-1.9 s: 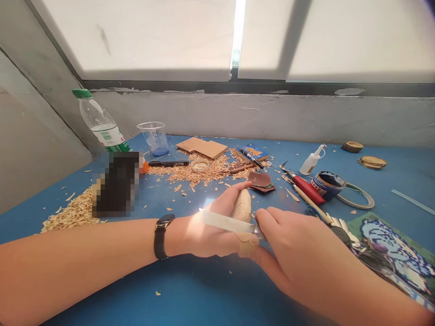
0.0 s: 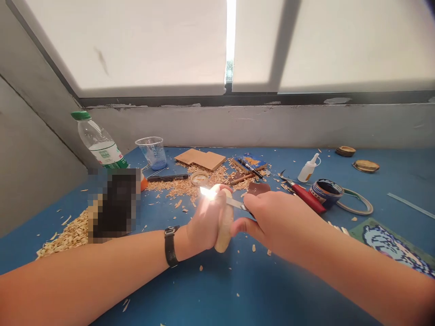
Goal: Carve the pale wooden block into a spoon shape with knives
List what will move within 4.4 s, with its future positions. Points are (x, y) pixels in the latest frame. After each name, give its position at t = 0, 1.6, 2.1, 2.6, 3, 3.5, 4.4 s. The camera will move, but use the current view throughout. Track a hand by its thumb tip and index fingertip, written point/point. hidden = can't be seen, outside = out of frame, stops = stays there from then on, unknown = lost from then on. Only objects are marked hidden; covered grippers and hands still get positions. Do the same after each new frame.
pale wooden block: (225, 223) hidden hidden hidden (227, 234) stops
utility knife with long silver blade: (241, 206) (237, 224) (235, 228) (240, 210) (237, 223) stops
right hand: (235, 221)/(257, 224) (238, 237)/(255, 236) (250, 239)/(253, 248) (237, 231)/(259, 229) (238, 236)/(256, 245) (233, 239)/(255, 246) (234, 239)/(256, 249)

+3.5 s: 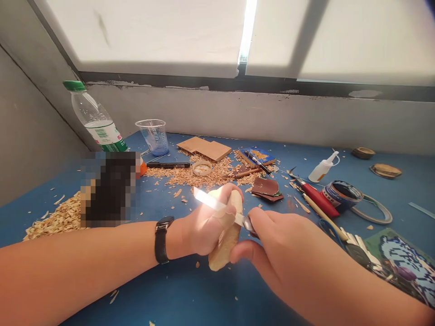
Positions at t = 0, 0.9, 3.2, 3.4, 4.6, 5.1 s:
pale wooden block: (228, 233) (228, 232) (229, 235) (230, 237) (236, 226) (239, 227)
utility knife with long silver blade: (239, 219) (239, 220) (235, 218) (235, 220) (250, 214) (248, 218)
left hand: (239, 204)/(240, 208) (241, 206)/(238, 206) (248, 206)/(248, 205) (251, 208)/(248, 209) (249, 194)/(251, 191) unknown
right hand: (235, 238)/(260, 249) (236, 238)/(261, 252) (252, 232)/(256, 249) (248, 237)/(253, 249) (244, 232)/(251, 236) (241, 237)/(259, 235)

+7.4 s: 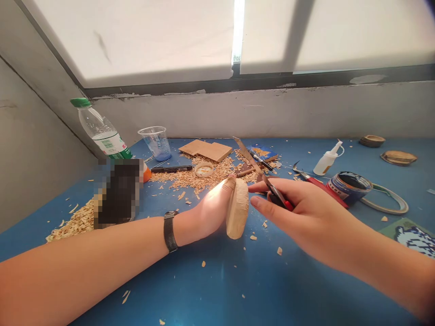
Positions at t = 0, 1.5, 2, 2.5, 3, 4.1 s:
pale wooden block: hidden (221, 242) (234, 223) (243, 209) (244, 205) (240, 201)
utility knife with long silver blade: (263, 177) (245, 208) (248, 208) (250, 209) (246, 215) (252, 204)
right hand: (251, 202)/(256, 208) (256, 223)/(260, 228) (251, 220)/(250, 221) (255, 212)/(265, 225) (263, 225)/(263, 229) (275, 219)/(275, 224)

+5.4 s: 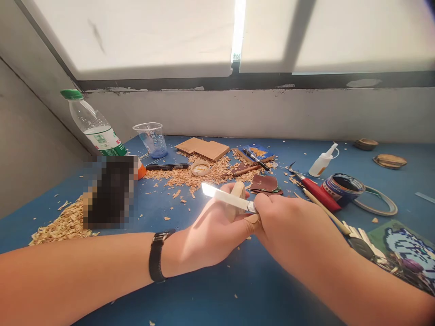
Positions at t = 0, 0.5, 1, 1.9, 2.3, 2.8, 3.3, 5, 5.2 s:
utility knife with long silver blade: (245, 206) (245, 215) (246, 210) (245, 213) (242, 214) (247, 200) (243, 218) (245, 214) (244, 213)
right hand: (269, 220)/(269, 223) (276, 224)/(269, 224) (273, 223)/(272, 226) (275, 218)/(268, 225) (280, 218)/(267, 219) (271, 212)/(269, 217) (275, 228)/(265, 228) (279, 222)/(268, 222) (278, 217)/(269, 221)

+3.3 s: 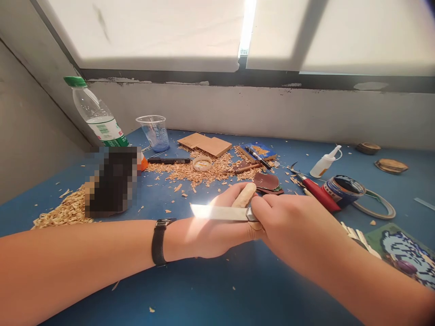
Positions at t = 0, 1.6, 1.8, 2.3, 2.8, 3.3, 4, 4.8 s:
utility knife with long silver blade: (243, 214) (246, 210) (245, 209) (249, 207) (246, 213) (248, 206) (249, 198) (248, 198)
left hand: (275, 228)/(259, 218) (267, 227)/(256, 219) (262, 223)/(255, 219) (277, 234)/(266, 205) (263, 223)/(255, 221) (275, 228)/(247, 210) (264, 219)/(250, 220) (264, 212)/(252, 214)
right hand: (275, 225)/(266, 224) (279, 219)/(269, 219) (279, 215)/(270, 217) (281, 216)/(273, 222) (280, 212)/(269, 216) (282, 216)/(274, 224) (276, 202)/(272, 208) (274, 206)/(274, 212)

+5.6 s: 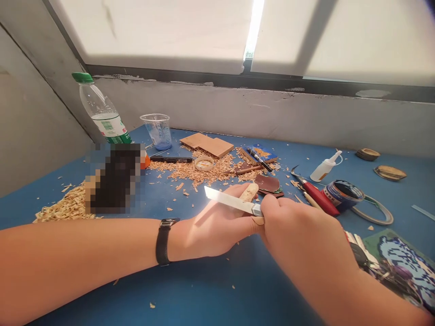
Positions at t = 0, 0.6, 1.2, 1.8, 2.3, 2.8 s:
utility knife with long silver blade: (249, 207) (246, 208) (247, 205) (249, 206) (248, 209) (254, 194)
left hand: (279, 224)/(263, 216) (271, 229)/(263, 227) (267, 221)/(253, 214) (269, 225)/(258, 212) (272, 221)/(257, 219) (270, 214)/(253, 212)
right hand: (282, 218)/(276, 225) (285, 219)/(273, 220) (278, 218)/(271, 221) (283, 218)/(275, 222) (280, 211)/(274, 217) (277, 207)/(274, 214)

